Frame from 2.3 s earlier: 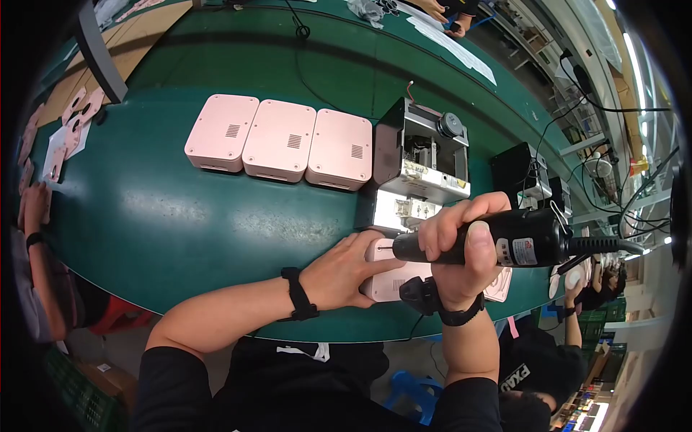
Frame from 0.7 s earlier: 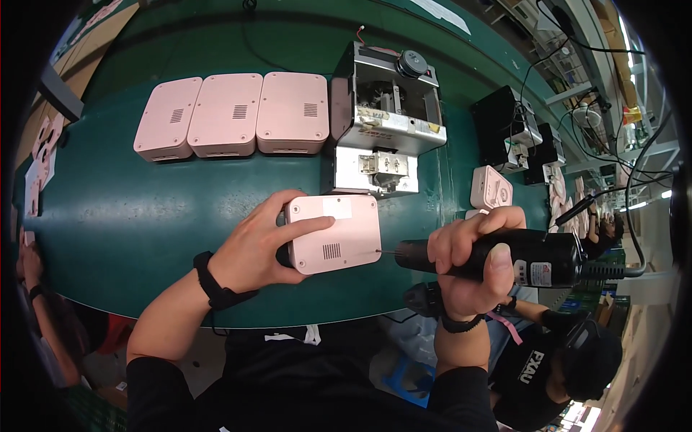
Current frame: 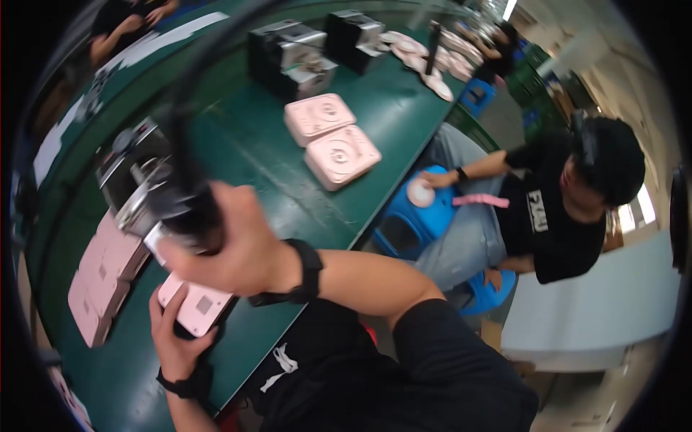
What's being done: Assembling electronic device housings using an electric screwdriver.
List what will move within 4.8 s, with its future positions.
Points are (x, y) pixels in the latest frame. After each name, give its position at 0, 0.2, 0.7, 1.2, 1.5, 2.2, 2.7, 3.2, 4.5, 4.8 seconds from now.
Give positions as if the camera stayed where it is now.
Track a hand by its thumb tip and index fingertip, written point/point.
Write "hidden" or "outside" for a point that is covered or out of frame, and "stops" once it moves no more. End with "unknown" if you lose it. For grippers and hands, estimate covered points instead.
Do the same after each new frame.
black electric screwdriver: (186, 214) (174, 225) (208, 352) (155, 164) (161, 195) (159, 158) (164, 270) (168, 336) (150, 164) (126, 332)
pink square device housing: (195, 300) (196, 311) (195, 287) (204, 295) (204, 294) (202, 293) (205, 291) (205, 289) (210, 292) (209, 285)
left hand: (211, 332)/(183, 290) (207, 327)/(179, 288) (171, 313)/(170, 287) (224, 335)/(193, 292) (219, 328)/(190, 287) (221, 331)/(191, 290) (219, 329)/(191, 288) (220, 331)/(190, 289) (225, 329)/(195, 287) (224, 325)/(194, 284)
right hand: (164, 248)/(173, 215) (163, 259)/(171, 219) (199, 392)/(184, 349) (132, 124)/(138, 129) (136, 144)/(140, 155) (141, 92)/(132, 116) (125, 225)/(138, 224) (156, 362)/(166, 293) (127, 125)/(135, 141) (83, 337)/(101, 277)

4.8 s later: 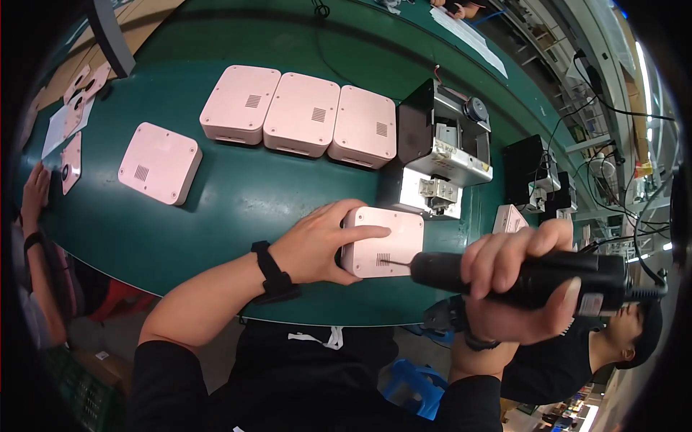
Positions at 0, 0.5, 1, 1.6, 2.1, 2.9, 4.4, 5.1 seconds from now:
black electric screwdriver: (521, 276) (462, 308) (524, 326) (480, 364) (479, 368) (470, 367) (466, 333) (451, 335)
pink square device housing: (383, 242) (381, 241) (381, 247) (452, 269) (507, 240) stops
pink square device housing: (159, 163) (159, 163) (159, 163) (159, 163) (159, 163) (159, 163) (412, 295) (463, 296)
left hand: (352, 275)/(386, 232) (354, 274)/(386, 231) (350, 280)/(375, 235) (421, 240)/(420, 262) (427, 261)/(431, 242) (408, 256)/(416, 252) (321, 281)/(341, 232) (345, 300)/(367, 234)
right hand: (578, 279)/(541, 235) (493, 337)/(470, 270) (562, 363)/(538, 299) (481, 379)/(479, 348) (478, 382)/(476, 352) (469, 378)/(471, 351) (440, 323)/(458, 312) (420, 325)/(442, 310)

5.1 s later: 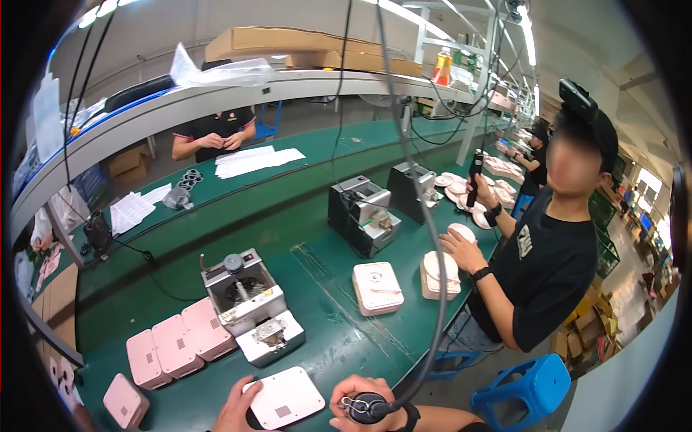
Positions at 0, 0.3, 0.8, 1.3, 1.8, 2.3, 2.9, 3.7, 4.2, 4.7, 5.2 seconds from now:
black electric screwdriver: (365, 407) (405, 379) (515, 235) (521, 266) (552, 304) (524, 301) (397, 309) (274, 281) (332, 308) (329, 323) (337, 317)
pink square device housing: (285, 397) (281, 402) (295, 399) (295, 399) (295, 399) (295, 399) (280, 397) (296, 386) stops
left hand: outside/(263, 387) outside/(256, 386) outside/(211, 404) (348, 281)/(347, 254) (448, 264)/(455, 275) (393, 273)/(412, 285) outside/(264, 396) (301, 419)/(291, 374) stops
right hand: (327, 421)/(332, 400) (383, 406)/(374, 378) (586, 229)/(559, 202) (585, 269)/(564, 243) (595, 304)/(582, 282) (577, 297)/(556, 280) (378, 312)/(386, 297) (259, 266)/(263, 267) (330, 291)/(326, 289) (328, 314)/(333, 301) (342, 303)/(337, 296)

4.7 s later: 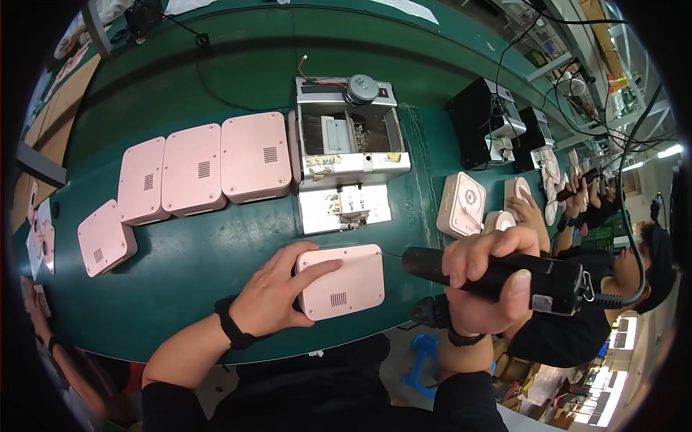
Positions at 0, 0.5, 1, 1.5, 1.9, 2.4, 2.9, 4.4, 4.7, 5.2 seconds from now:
black electric screwdriver: (494, 276) (492, 265) (470, 265) (481, 247) (502, 230) (464, 240) (441, 228) (397, 257) (368, 283) (352, 317)
right hand: (521, 280)/(502, 244) (523, 264)/(499, 236) (463, 258)/(456, 235) (485, 238)/(472, 224) (531, 202)/(504, 183) (484, 213)/(454, 194) (453, 208)/(427, 192) (475, 231)/(405, 207) (425, 285)/(377, 235) (336, 344)/(351, 271)

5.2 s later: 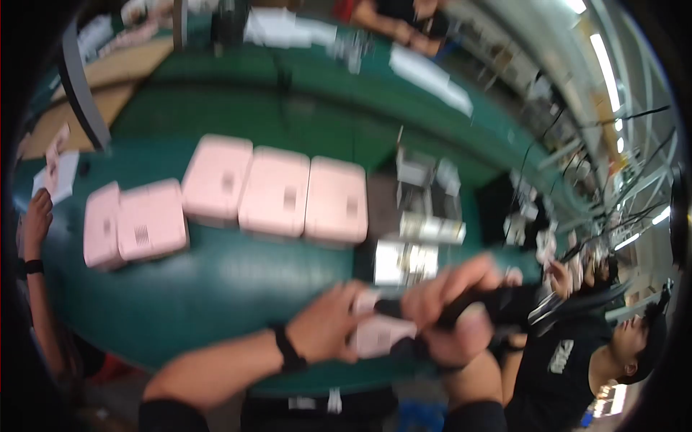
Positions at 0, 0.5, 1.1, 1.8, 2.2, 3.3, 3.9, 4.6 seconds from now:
black electric screwdriver: (465, 309) (524, 267) (523, 310) (504, 325) (525, 299) (485, 342) (504, 262) (443, 362)
pink square device housing: (381, 326) (399, 315) (402, 314) (403, 305) (401, 313) hidden (380, 312) (359, 310)
left hand: (353, 350)/(376, 314) (356, 340)/(390, 297) (346, 340)/(382, 295) stops
right hand: (469, 317)/(454, 286) (545, 246)/(524, 236) (546, 294)/(523, 286) (528, 323)/(505, 310) (552, 284)/(526, 271) (517, 360)/(493, 327) (542, 233)/(512, 228) (486, 394)/(470, 345)

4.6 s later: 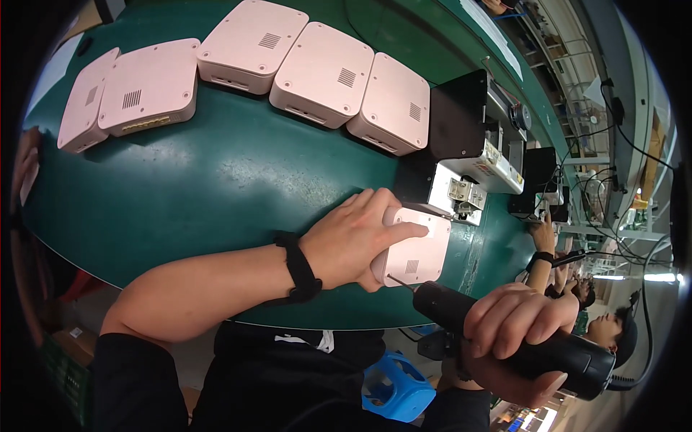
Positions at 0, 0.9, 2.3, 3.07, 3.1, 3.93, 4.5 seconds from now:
black electric screwdriver: (514, 340) (448, 391) (485, 352) (584, 263) (583, 258) (551, 258) (573, 239)
pink square device housing: (412, 247) (507, 317) (546, 268) hidden hidden hidden hidden
pink square device housing: (84, 103) (84, 103) (148, 237) (422, 262) (424, 262) (417, 257) (428, 257)
left hand: (372, 275)/(422, 229) (449, 283)/(433, 256) (175, 292)/(149, 216) (368, 290)/(413, 234) (368, 288)/(415, 233) (359, 279)/(414, 232) (378, 279)/(426, 237)
right hand: (559, 388)/(543, 325) (426, 385)/(450, 368) (498, 363)/(491, 335) (606, 253)/(593, 237) (606, 244)/(593, 228) (566, 246)/(552, 233) (601, 230)/(586, 214)

